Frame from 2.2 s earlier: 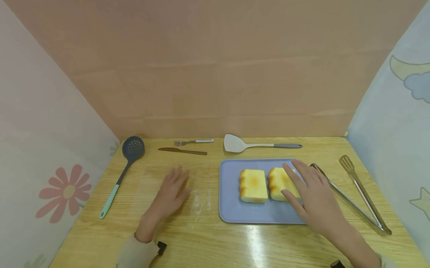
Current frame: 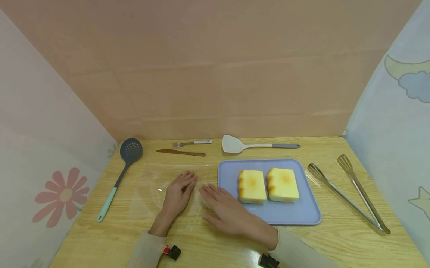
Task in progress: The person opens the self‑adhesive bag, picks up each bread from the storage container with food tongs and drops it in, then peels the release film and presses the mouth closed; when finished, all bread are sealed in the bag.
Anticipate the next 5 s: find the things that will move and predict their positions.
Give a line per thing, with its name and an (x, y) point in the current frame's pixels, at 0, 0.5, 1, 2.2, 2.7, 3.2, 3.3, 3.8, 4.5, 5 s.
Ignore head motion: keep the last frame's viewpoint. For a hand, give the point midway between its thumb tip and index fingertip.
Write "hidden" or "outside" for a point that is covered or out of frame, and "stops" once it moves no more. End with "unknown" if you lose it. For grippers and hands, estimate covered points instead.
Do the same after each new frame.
left hand: (198, 181) (195, 178) (190, 175) stops

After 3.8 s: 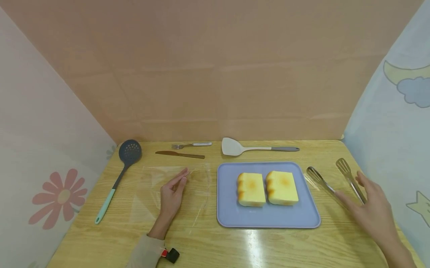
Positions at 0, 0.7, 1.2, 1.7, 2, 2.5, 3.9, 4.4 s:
metal food tongs: (352, 199) (352, 199) (351, 199) (350, 196) (351, 194) (346, 189) (299, 189) (294, 190)
right hand: (357, 183) (358, 193) (356, 196) (357, 192) (356, 190) (352, 187) (301, 192) (296, 195)

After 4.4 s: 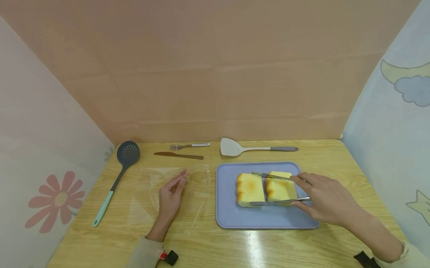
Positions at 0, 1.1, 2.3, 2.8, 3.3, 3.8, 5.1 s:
slice of toast bread: (250, 190) (228, 183) (206, 181) (202, 186) (196, 189) (196, 189) (190, 188)
metal food tongs: (294, 190) (267, 189) (239, 189) (237, 192) (232, 192) (234, 192) (229, 191)
right hand: (295, 195) (276, 192) (246, 195) (241, 197) (235, 197) (239, 196) (232, 195)

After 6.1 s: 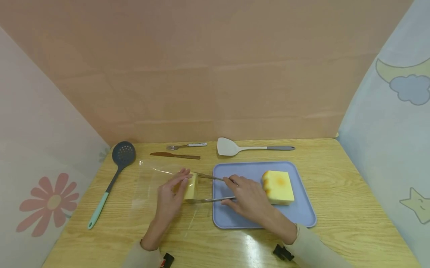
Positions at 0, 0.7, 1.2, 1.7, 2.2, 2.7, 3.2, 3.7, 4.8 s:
slice of toast bread: (185, 188) (180, 189) (179, 189) (176, 188) (172, 188) stops
metal food tongs: (222, 189) (219, 190) (216, 191) (213, 191) (209, 191) (210, 192) (220, 190) (236, 189) (297, 180)
right hand: (225, 193) (222, 194) (218, 194) (216, 195) (211, 195) (211, 196) (222, 194) (241, 192) (304, 184)

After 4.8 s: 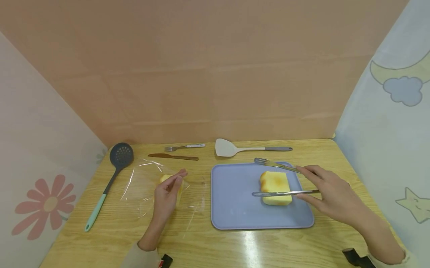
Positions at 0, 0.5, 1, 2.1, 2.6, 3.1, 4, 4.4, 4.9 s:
slice of toast bread: (276, 188) (276, 188) (276, 188) (252, 183) (233, 183) (219, 187) (204, 187) (201, 189) (200, 193)
metal food tongs: (295, 181) (312, 186) (314, 189) (290, 187) (271, 186) (256, 188) (240, 187) (235, 188) (234, 193)
right hand: (302, 185) (322, 189) (322, 193) (295, 190) (279, 189) (260, 190) (243, 189) (241, 193) (241, 196)

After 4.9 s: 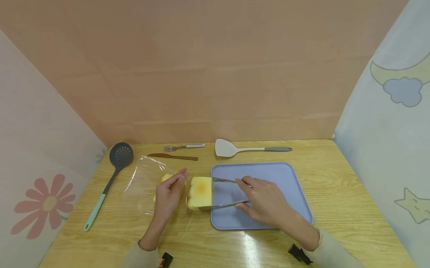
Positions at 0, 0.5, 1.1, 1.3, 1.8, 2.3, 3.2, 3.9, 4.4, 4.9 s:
slice of toast bread: (200, 193) (194, 191) (192, 192) (192, 192) (190, 191) stops
metal food tongs: (234, 193) (228, 194) (227, 196) (227, 197) (223, 195) (222, 196) (240, 194) (268, 186) (298, 186) (322, 184)
left hand: (188, 178) (192, 179) (195, 184) (195, 182) (198, 184) (199, 186) (198, 186) stops
right hand: (240, 196) (232, 199) (231, 200) (229, 200) (226, 200) (226, 201) (244, 198) (274, 191) (303, 190) (329, 189)

